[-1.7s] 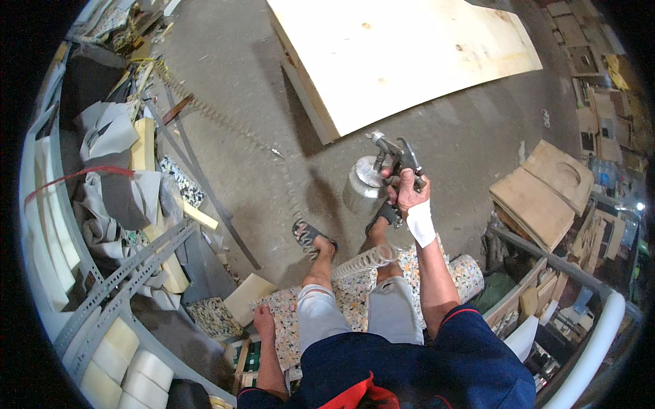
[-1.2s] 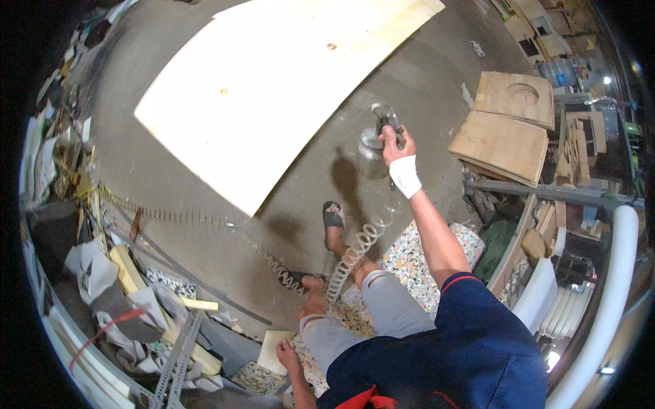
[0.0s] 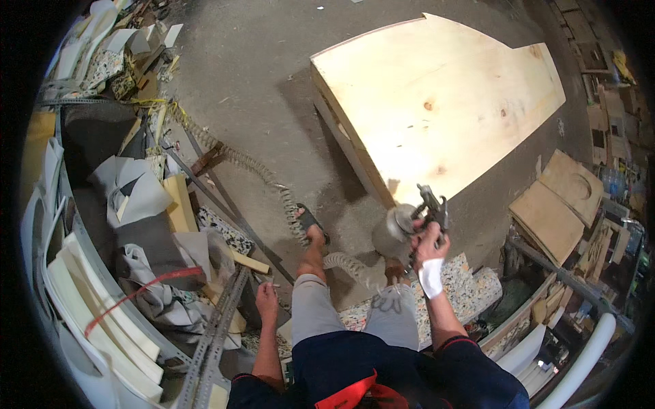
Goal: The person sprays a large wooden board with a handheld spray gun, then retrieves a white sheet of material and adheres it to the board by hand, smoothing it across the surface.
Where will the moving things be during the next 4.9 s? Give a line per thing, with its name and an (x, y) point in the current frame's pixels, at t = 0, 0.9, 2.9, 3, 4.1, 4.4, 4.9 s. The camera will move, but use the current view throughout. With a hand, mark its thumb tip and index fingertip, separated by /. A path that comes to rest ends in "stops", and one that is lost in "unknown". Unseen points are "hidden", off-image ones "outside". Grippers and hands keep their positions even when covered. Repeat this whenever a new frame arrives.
metal spray gun with canister: (411, 221) (296, 126) (270, 110) (271, 106) (278, 124) (295, 147) (330, 214)
left hand: (268, 284)/(269, 285) (227, 213)/(224, 212) (193, 150)/(192, 145) (192, 147)/(193, 141) (180, 153)/(186, 138) (182, 150)/(192, 136) (182, 147)/(194, 133)
right hand: (435, 221)/(419, 226) (294, 137)/(313, 128) (255, 122)/(282, 124) (253, 117)/(279, 121) (260, 126)/(282, 131) (286, 152)/(299, 155) (327, 225)/(327, 218)

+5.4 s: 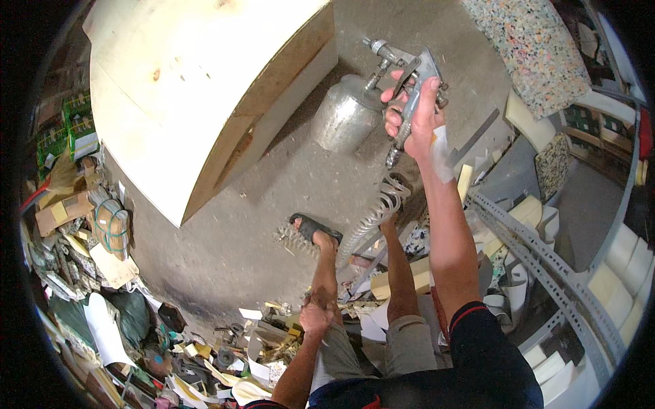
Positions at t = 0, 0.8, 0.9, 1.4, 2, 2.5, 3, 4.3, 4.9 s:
metal spray gun with canister: (374, 100) (366, 95) (361, 106) (328, 154) (348, 136) (376, 105) (386, 115) (377, 100) (379, 100)
left hand: (332, 304)/(314, 299) (332, 305)/(317, 298) (333, 306)/(317, 297) (330, 303)/(315, 295) (310, 277)/(301, 274) (308, 72)/(312, 73) (299, 68)/(297, 67) stops
right hand: (434, 75)/(396, 77) (370, 84)/(372, 88) (369, 95)/(367, 101) (336, 153)/(335, 148) (368, 154)/(362, 130) (397, 116)/(388, 97) (407, 125)/(393, 110) (391, 104)/(382, 96) (392, 102)/(384, 97)

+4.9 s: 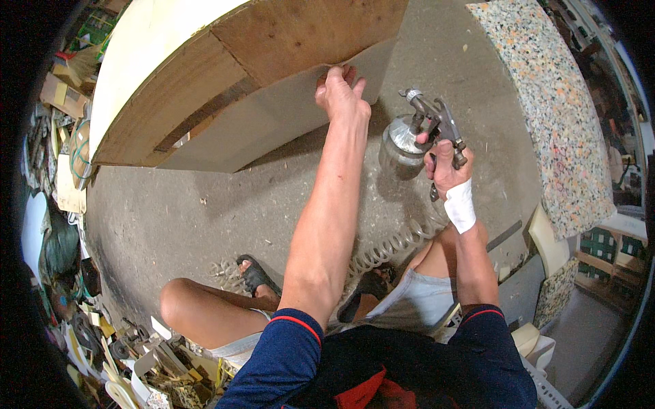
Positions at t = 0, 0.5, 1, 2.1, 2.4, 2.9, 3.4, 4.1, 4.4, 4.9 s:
metal spray gun with canister: (420, 137) (421, 139) (422, 145) (408, 142) (338, 127) (255, 164) (194, 211) (166, 213) (122, 201) (94, 161)
left hand: (340, 67)/(334, 65) (339, 71)/(331, 68) (337, 61)/(329, 57) (370, 124)/(367, 113) (301, 238)/(294, 213) (245, 287)/(230, 259) (246, 309)/(226, 277) (248, 299)/(238, 277) (252, 287)/(247, 273) (196, 307)/(194, 291)
right hand: (441, 141)/(425, 140) (437, 142)/(423, 141) (437, 144)/(423, 147) (428, 149)/(416, 142) (347, 141)/(350, 126) (257, 178)/(275, 153) (192, 222)/(210, 194) (166, 256)/(181, 190) (109, 260)/(148, 185) (53, 166)/(136, 138)

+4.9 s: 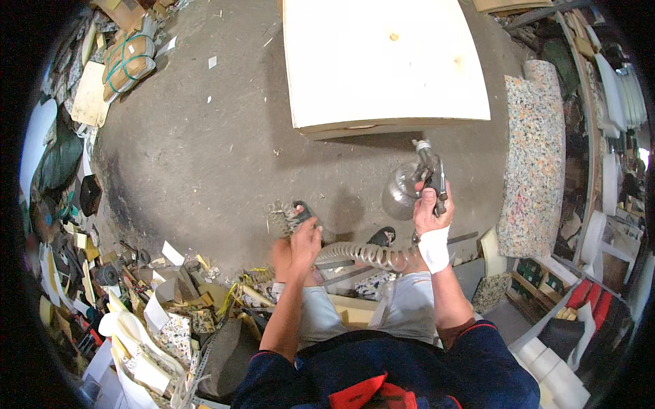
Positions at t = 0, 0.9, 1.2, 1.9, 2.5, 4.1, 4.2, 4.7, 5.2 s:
metal spray gun with canister: (417, 182) (377, 158) (309, 149) (194, 240) (213, 257) (214, 303) stops
left hand: (317, 231)/(313, 221) (281, 300)/(279, 298) (279, 303)/(284, 302) (217, 291)/(212, 291) (210, 274)/(214, 282) (341, 314)/(349, 309) (371, 316)/(378, 309) (383, 302)/(392, 295) outside
right hand: (424, 186)/(424, 180) (377, 163)/(371, 152) (302, 165)/(303, 154) (190, 239)/(186, 238) (205, 253)/(204, 255) (224, 379)/(223, 383) outside outside unknown

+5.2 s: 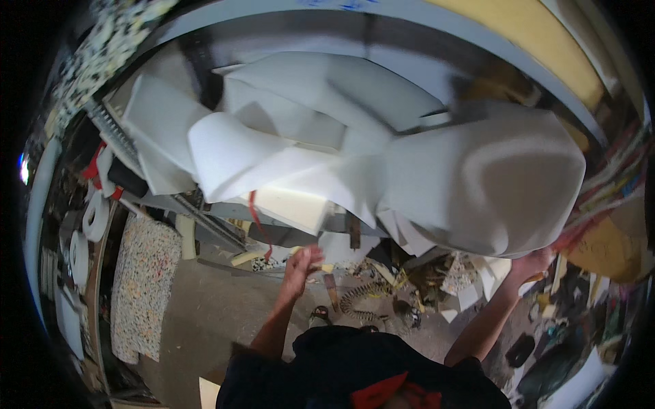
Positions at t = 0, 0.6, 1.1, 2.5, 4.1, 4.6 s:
large white foam sheet: (481, 184) (456, 226) (428, 228) (353, 354) (126, 275) (145, 302)
left hand: (307, 250)/(316, 247) (408, 254)/(395, 240) (410, 314)/(422, 303) (357, 338)/(355, 338) (205, 315)/(209, 305) (138, 338)/(134, 344)
right hand: (534, 238)/(543, 227) (505, 286)/(500, 274) (429, 268)/(450, 258) (297, 384)/(306, 377) (73, 212)/(70, 215) (121, 225)/(123, 229)

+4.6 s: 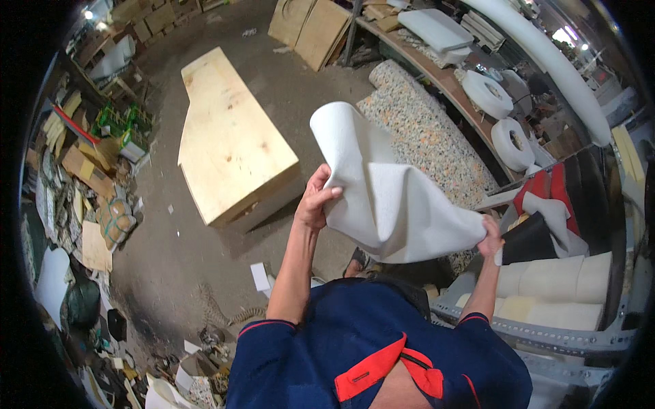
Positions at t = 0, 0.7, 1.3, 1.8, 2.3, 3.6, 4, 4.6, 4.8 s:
large white foam sheet: (389, 199) (341, 188) (303, 181) (251, 247) (222, 174) (297, 168) (351, 94) (277, 2) outside
left hand: (340, 191)/(339, 171) (248, 234)/(260, 181) (190, 241)/(197, 188) (170, 310)/(162, 268) (142, 319)/(128, 309) unknown
right hand: (485, 221)/(481, 218) (402, 159)/(405, 172) (410, 145)/(384, 138) (295, 185)/(299, 194) (316, 96)/(310, 94) outside (377, 32)/(363, 30) outside/(279, 3) outside

